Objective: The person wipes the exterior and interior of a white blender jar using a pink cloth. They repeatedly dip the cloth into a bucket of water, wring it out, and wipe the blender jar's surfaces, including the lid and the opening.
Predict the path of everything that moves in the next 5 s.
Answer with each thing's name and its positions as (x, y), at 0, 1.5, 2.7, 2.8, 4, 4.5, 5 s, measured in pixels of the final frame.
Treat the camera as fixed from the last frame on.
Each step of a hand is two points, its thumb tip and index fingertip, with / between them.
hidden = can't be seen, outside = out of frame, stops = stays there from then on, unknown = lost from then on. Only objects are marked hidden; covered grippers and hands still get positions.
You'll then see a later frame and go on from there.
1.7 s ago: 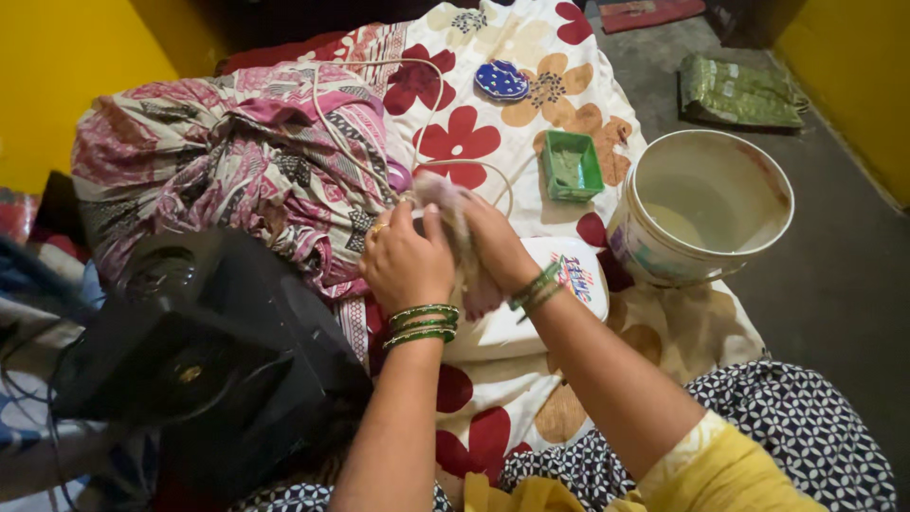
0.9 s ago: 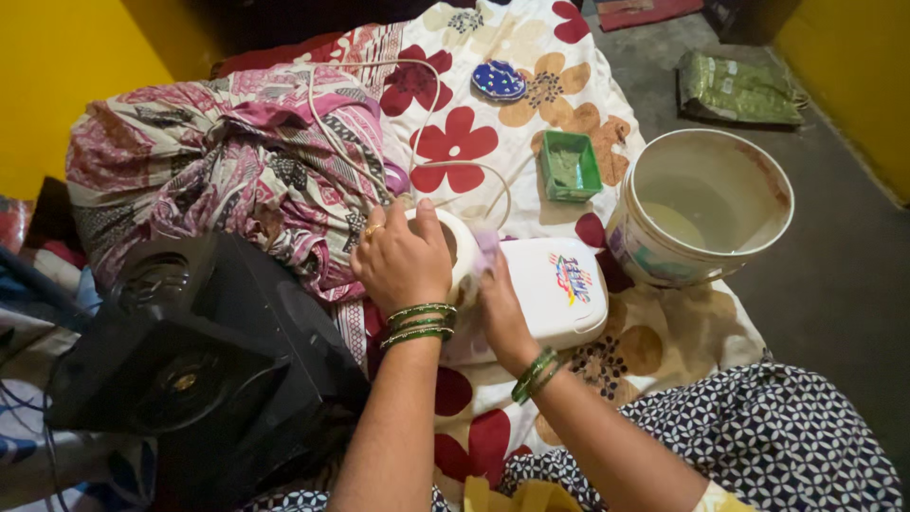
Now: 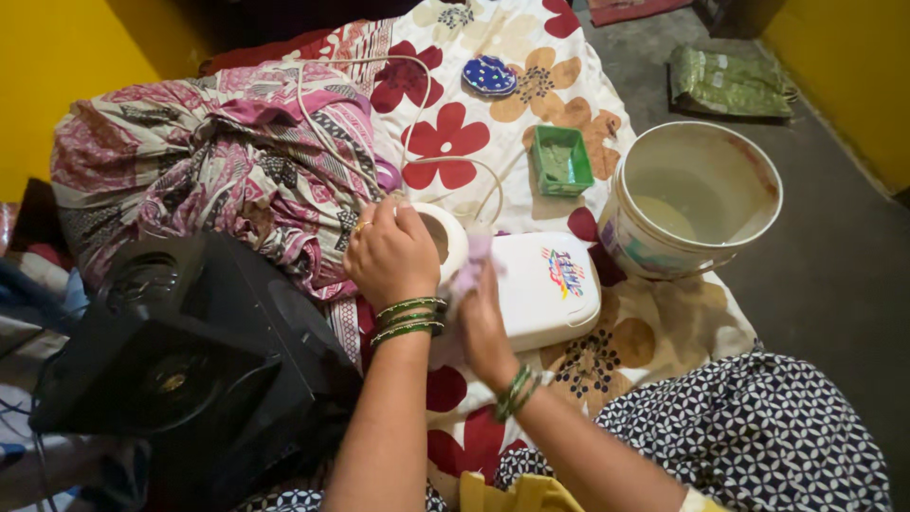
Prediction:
pink cloth: (472, 263) (510, 268) (568, 297) (537, 274) (524, 281) (513, 250) (518, 268)
left hand: (401, 202)/(391, 198) (422, 204)/(395, 201) (418, 207)/(390, 204) (420, 208)/(395, 200) (418, 204)/(389, 194) (420, 200)/(396, 198) (442, 204)/(412, 186)
right hand: (467, 293)/(485, 250) (496, 265)/(488, 233) (518, 323)/(540, 284) (504, 309)/(510, 275) (499, 339)/(500, 291) (496, 264)/(487, 231) (511, 328)/(502, 290)

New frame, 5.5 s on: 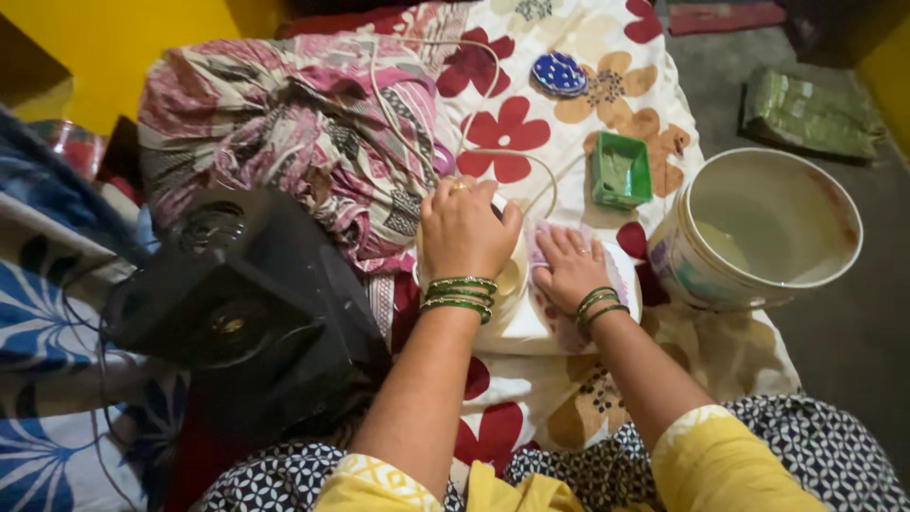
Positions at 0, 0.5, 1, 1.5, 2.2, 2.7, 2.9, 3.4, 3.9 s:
pink cloth: (562, 270) (602, 273) (571, 316) (495, 276) (443, 199) (481, 253) (476, 249) (473, 255) (451, 318)
left hand: (512, 202)/(491, 185) (503, 196)/(481, 185) (559, 371)/(537, 315) (470, 271)/(465, 251) (416, 177)/(439, 179) (488, 261)/(424, 264) (466, 250)/(417, 258) (486, 251)/(414, 256) (492, 313)/(463, 309)
right hand: (540, 270)/(544, 232) (564, 318)/(570, 280) (572, 336)/(564, 318) (526, 220)/(528, 194) (491, 198)/(486, 182) stops

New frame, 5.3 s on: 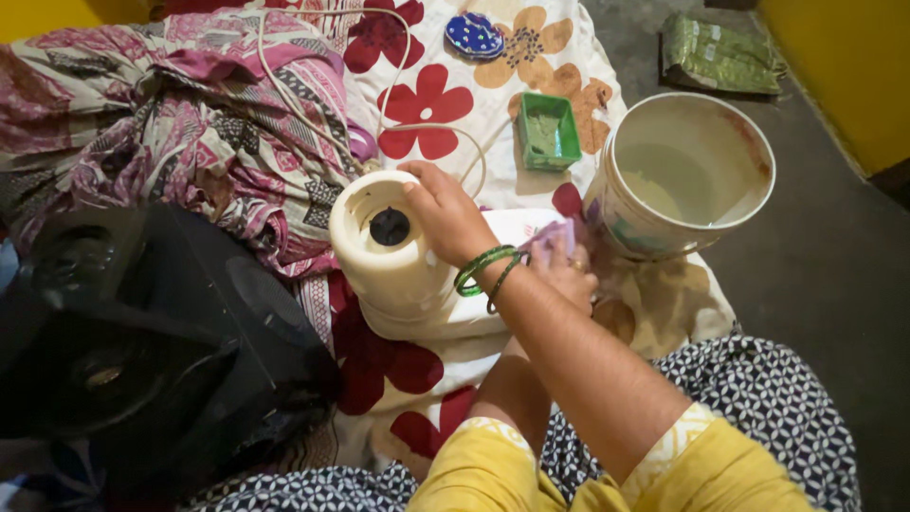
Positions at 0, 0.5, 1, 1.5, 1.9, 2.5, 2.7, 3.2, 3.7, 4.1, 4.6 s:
pink cloth: (552, 239) (486, 323) (311, 314) (422, 251) (434, 288) (374, 247) (417, 233) (470, 282) (420, 264) (400, 236) (496, 268)
white blender base: (434, 267) (431, 268) (430, 277) (466, 298) (470, 328) (455, 329) (463, 318) (466, 333) (445, 331) (448, 312) (446, 311)
left hand: (582, 302)/(585, 278) (468, 356)/(497, 346) (370, 350)/(355, 342) (395, 253)/(405, 241) (425, 294)/(428, 277) (373, 248)/(387, 251) (411, 262)/(402, 238) (434, 241)/(440, 254) (392, 301)/(372, 277) (419, 283)/(410, 287) (414, 269)/(403, 278)
right hand: (410, 186)/(404, 171) (409, 185)/(402, 171) (400, 192)/(398, 166) (421, 315)/(429, 275) (424, 407)/(452, 329) (358, 413)/(367, 339) (354, 415)/(364, 344) (357, 380)/(394, 310) (447, 274)/(435, 258) (421, 230)/(429, 232) (484, 324)/(475, 293)

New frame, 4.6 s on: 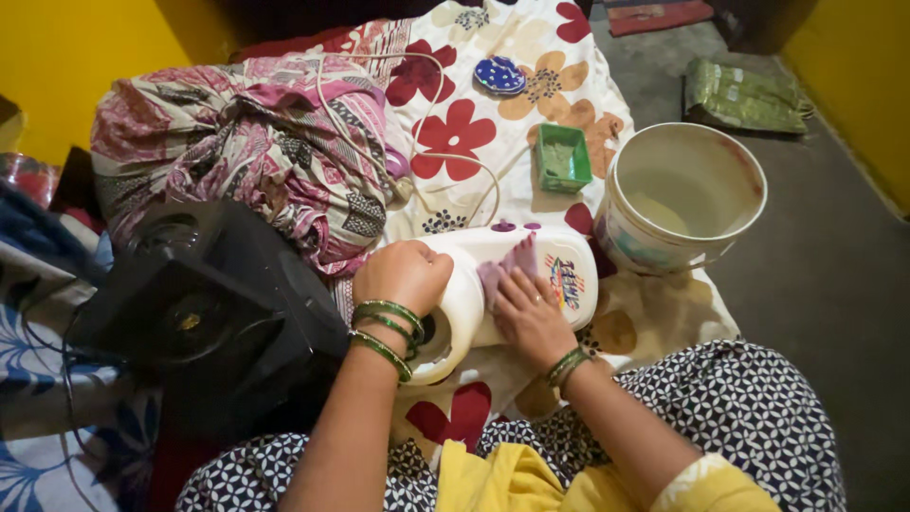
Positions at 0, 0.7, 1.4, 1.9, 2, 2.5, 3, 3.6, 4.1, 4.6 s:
pink cloth: (512, 269) (517, 259) (525, 254) (544, 275) (533, 236) (499, 243) (466, 228) (480, 231) (511, 273) (543, 297)
left hand: (440, 257)/(430, 268) (474, 288)/(445, 288) (469, 280)/(439, 286) (468, 280)/(437, 288) (468, 270)/(438, 281) (473, 278)/(442, 287) (473, 279)/(437, 285) (473, 280)/(440, 286) (470, 293)/(440, 293) (475, 300)/(442, 298)
right hand: (500, 318)/(493, 290) (504, 225)/(516, 228) (514, 294)/(522, 252) (528, 222)/(546, 240) (528, 246)/(540, 228) (497, 282)/(486, 245) (470, 230)/(488, 229) (480, 232)/(477, 234) (520, 241)/(507, 240) (527, 238)/(520, 232)

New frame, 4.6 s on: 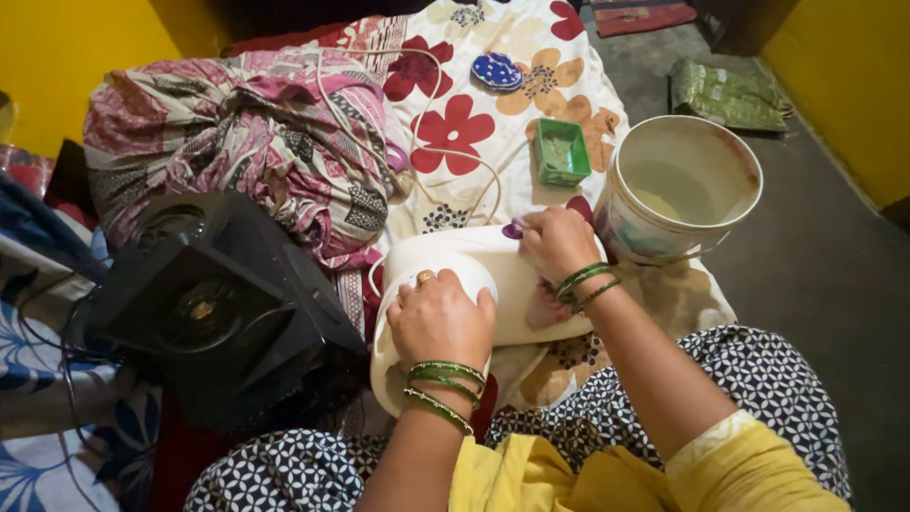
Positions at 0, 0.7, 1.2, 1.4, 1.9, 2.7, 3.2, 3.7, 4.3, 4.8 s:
pink cloth: (546, 292) (556, 293) (558, 293) (550, 302) (560, 288) (548, 315) (546, 323) (564, 288) (545, 273) (547, 247)
white blender base: (486, 296) (486, 294) (484, 291) (487, 293) (484, 293) (483, 296) (485, 297) (487, 285) (479, 264) (480, 257)
left hand: (482, 293)/(449, 291) (480, 279)/(449, 279) (483, 288)/(448, 287) (482, 286)/(447, 285) (484, 288)/(448, 287) (486, 281)/(452, 282) (474, 270)/(442, 276) (468, 232)/(438, 246) (475, 198)/(435, 157) (470, 193)/(436, 161)
right hand: (530, 232)/(523, 226) (535, 233)/(529, 233) (540, 250)/(534, 241) (523, 223)/(532, 220) (521, 218)/(513, 221) (511, 242)/(501, 232) (504, 254)/(499, 224) (551, 267)/(588, 224) (505, 306)/(505, 270) (494, 256)/(487, 233)

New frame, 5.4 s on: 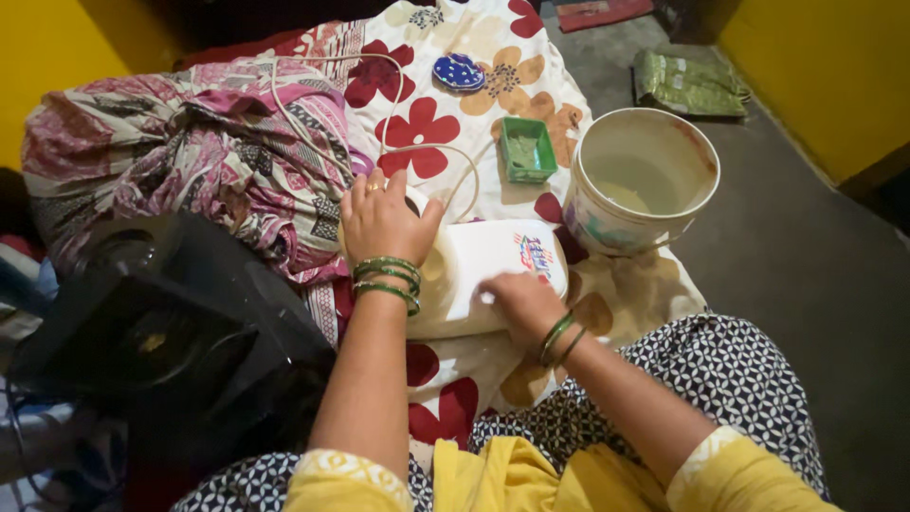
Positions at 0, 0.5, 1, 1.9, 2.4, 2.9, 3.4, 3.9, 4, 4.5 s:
pink cloth: (491, 310) (515, 285) (521, 229) (536, 272) (547, 295) (458, 318) (378, 203) (378, 230) (377, 241) (390, 163)
left hand: (436, 199)/(398, 168) (438, 196)/(399, 170) (437, 187)/(400, 166) (436, 192)/(402, 173) (448, 219)/(429, 176) (435, 306)/(435, 300) (399, 200)/(383, 189) (427, 258)/(429, 238) (415, 278)/(420, 265) (408, 189)/(408, 177)
right hand: (502, 310)/(488, 299) (516, 234)/(522, 242) (488, 251)/(495, 219) (540, 324)/(524, 311) (544, 296)/(544, 281) (491, 253)/(496, 246) (431, 196)/(425, 184) (437, 211)/(426, 203) (436, 210)/(425, 204) (410, 203)/(425, 170)

